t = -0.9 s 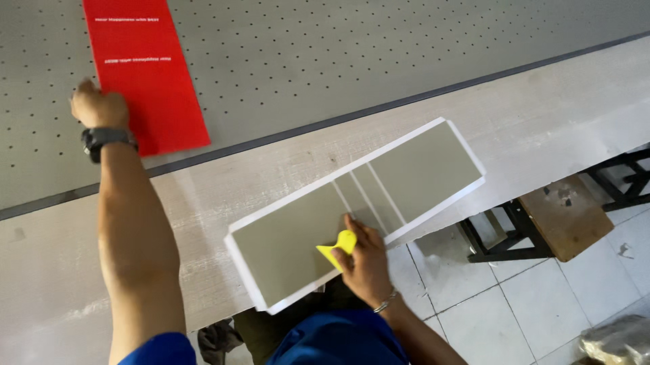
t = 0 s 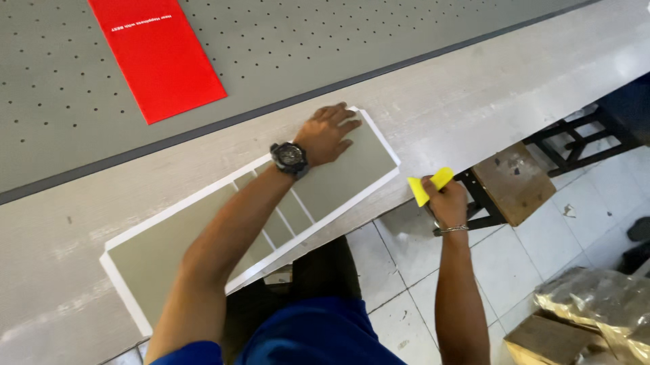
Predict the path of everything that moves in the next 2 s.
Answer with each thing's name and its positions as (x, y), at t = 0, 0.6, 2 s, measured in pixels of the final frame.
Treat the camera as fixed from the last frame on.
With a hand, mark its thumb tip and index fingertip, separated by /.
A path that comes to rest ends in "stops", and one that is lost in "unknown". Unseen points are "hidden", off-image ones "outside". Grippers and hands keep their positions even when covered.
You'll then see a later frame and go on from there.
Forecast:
grey cardboard panel with white paper border: (254, 216) (248, 226) (253, 231)
yellow plastic scraper: (430, 185) (382, 127) (382, 131)
left hand: (350, 142)/(357, 124) (362, 159)/(360, 156) (356, 134)/(365, 131)
right hand: (423, 181)/(426, 179) (371, 132)/(381, 139) (374, 138)/(375, 130)

